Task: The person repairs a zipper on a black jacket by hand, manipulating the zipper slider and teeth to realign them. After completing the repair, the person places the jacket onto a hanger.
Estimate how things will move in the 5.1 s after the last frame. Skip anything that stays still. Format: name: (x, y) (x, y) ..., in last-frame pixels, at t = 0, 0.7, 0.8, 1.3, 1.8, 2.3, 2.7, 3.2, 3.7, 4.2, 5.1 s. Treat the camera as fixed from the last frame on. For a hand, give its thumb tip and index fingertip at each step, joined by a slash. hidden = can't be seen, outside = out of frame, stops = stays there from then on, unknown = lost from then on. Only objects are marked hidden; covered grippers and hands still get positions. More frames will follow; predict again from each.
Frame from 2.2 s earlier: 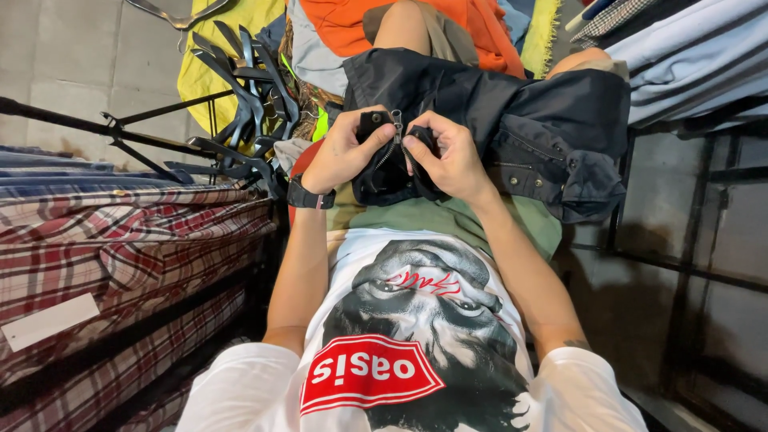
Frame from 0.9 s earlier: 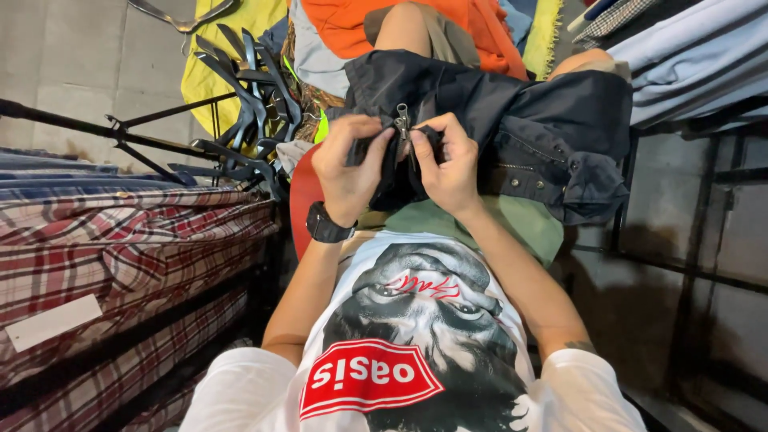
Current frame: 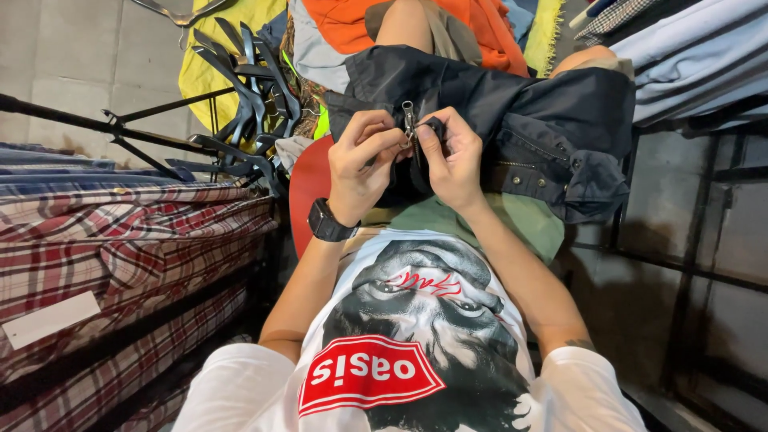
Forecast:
left hand: (397, 131)/(403, 144) (399, 133)/(393, 151) (401, 131)/(399, 153) (389, 121)/(389, 143) (368, 111)/(373, 127) (389, 127)/(398, 147) (385, 125)/(400, 140) (396, 125)/(395, 150) (408, 131)/(408, 146) (396, 119)/(398, 149) (407, 137)/(404, 156)
right hand: (426, 122)/(419, 130) (412, 135)/(410, 153) (413, 133)/(411, 163) (403, 144)/(396, 145) (410, 135)/(403, 136) (412, 135)/(410, 154) (412, 142)/(410, 160) (411, 140)/(408, 156) (420, 131)/(413, 148) (418, 134)/(414, 152) (412, 139)/(413, 150)

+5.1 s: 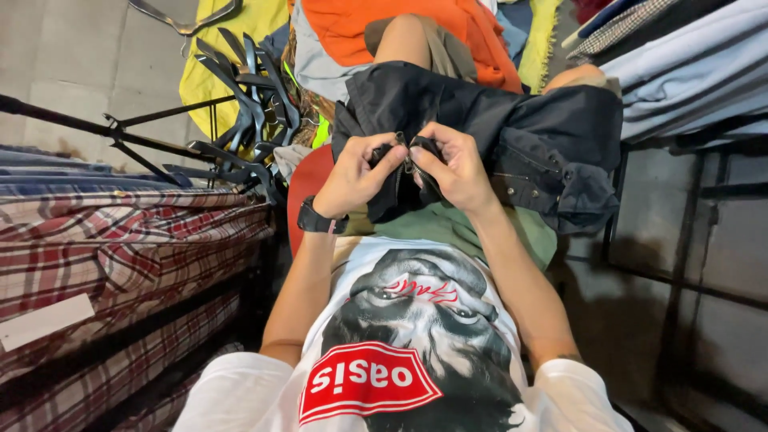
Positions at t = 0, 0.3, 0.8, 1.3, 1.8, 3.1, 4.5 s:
left hand: (406, 146)/(402, 164) (403, 137)/(403, 152) (387, 132)/(388, 158) (371, 129)/(375, 150) (368, 135)/(380, 138) (358, 122)/(362, 123) (387, 160)/(359, 85)
right hand: (411, 149)/(411, 159) (406, 140)/(405, 149) (402, 136)/(398, 139) (390, 140)/(389, 144) (394, 146)/(393, 137) (390, 157)/(395, 180) (393, 173)/(398, 169)

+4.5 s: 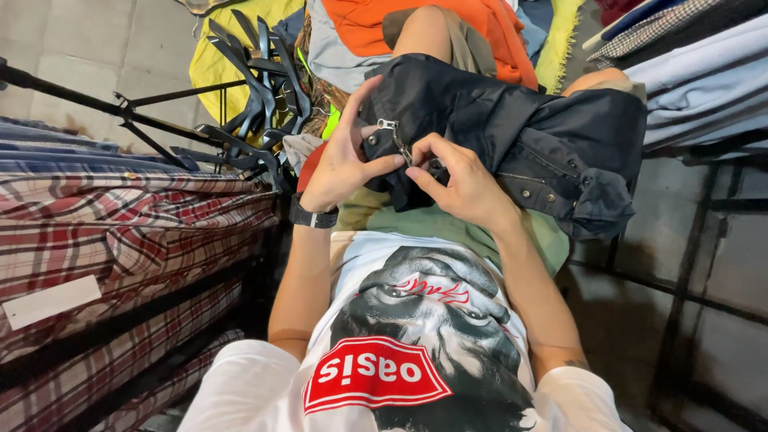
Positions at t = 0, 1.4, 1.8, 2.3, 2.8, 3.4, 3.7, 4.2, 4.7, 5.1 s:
left hand: (407, 156)/(383, 78) (408, 159)/(364, 76) (413, 151)/(367, 78) (415, 160)/(384, 91) (422, 163)/(377, 83) (426, 174)/(398, 90) (424, 184)/(407, 92) (420, 156)/(375, 82) (415, 168)/(391, 90) (423, 166)/(414, 141)
right hand: (412, 170)/(417, 166) (417, 176)/(422, 169) (445, 161)/(446, 159) (447, 173)/(449, 167) (434, 170)/(434, 166) (426, 162)/(424, 159) (425, 140)/(422, 145) (428, 146)/(428, 148) (426, 146)/(423, 149) (423, 144)/(419, 138)

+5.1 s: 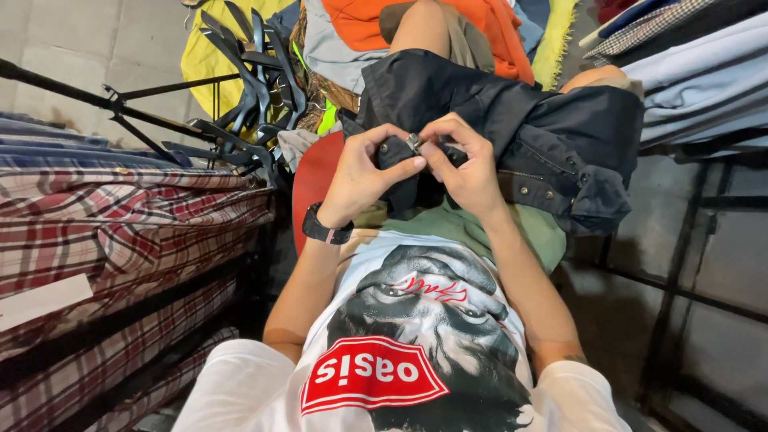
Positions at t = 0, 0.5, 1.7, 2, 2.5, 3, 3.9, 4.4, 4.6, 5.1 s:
left hand: (423, 163)/(415, 138) (404, 140)/(396, 133) (424, 158)/(420, 153) (418, 145)/(416, 147) (414, 146)/(415, 151) (415, 156)/(414, 159) (405, 141)/(415, 152) (411, 157)/(418, 137) (395, 160)/(402, 106) (370, 129)/(389, 105)
right hand: (424, 141)/(421, 135) (425, 165)/(435, 109) (431, 142)/(431, 139) (428, 153)/(415, 136) (419, 154)/(418, 150) (421, 156)/(421, 152) (418, 139)/(416, 141) (420, 122)/(413, 129) (441, 122)/(429, 118) (430, 132)/(425, 112)

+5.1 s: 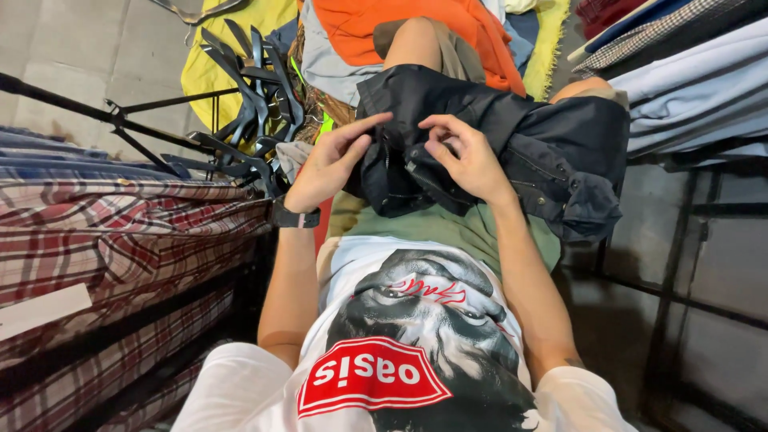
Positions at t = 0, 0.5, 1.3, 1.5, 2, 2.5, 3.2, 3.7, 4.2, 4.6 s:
black zippered jacket: (494, 144) (491, 141) (476, 126) (435, 133) (424, 151) (438, 129) stops
black hanger with metal hook: hidden hidden hidden hidden hidden hidden hidden (306, 128) (277, 101) (254, 61)
left hand: (369, 140)/(387, 117) (376, 141)/(385, 142) (336, 102)/(324, 117) (305, 80)/(299, 91) (319, 123)/(324, 126) (302, 171)/(301, 167) (324, 156)/(323, 156) (307, 149)/(302, 130) (267, 120)/(267, 115) (250, 96)/(252, 88)
right hand: (427, 143)/(422, 123) (429, 138)/(427, 136) (336, 78)/(334, 66) (370, 71)/(370, 42) (299, 102)/(283, 89) (296, 134)/(299, 135) (278, 117)/(286, 121) (285, 106)/(295, 109) (291, 103)/(311, 93) (271, 53)/(302, 35)

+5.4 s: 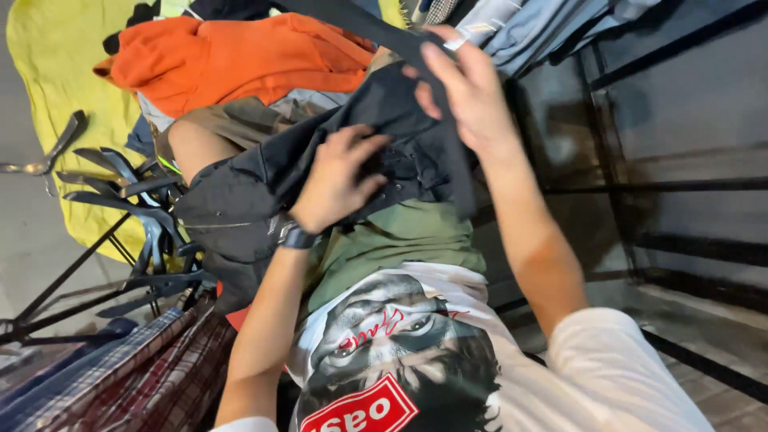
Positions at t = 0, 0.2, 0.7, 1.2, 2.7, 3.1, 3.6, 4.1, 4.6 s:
black zippered jacket: (318, 174) (334, 157) (378, 140) (391, 154) (374, 161) (385, 154) (384, 151) (385, 142) (367, 152)
black hanger with metal hook: (434, 62) (509, 111) (565, 197) (510, 212) (504, 162) (505, 149) (521, 161) (536, 168) (482, 137)
left hand: (381, 180)/(388, 139) (420, 151)/(416, 140) (451, 47)/(464, 39) (471, 107)/(494, 108) (535, 126)/(534, 124) (484, 67)/(494, 68) (522, 15)/(514, 31) (429, 76)/(458, 65) (475, 73)/(501, 49)
right hand: (427, 48)/(419, 34) (516, 106)/(502, 94) (552, 199)/(541, 176) (485, 220)/(486, 212) (510, 159)/(500, 147) (515, 135)/(508, 122) (533, 153)/(533, 134) (550, 164)/(541, 146) (485, 123)/(478, 117)

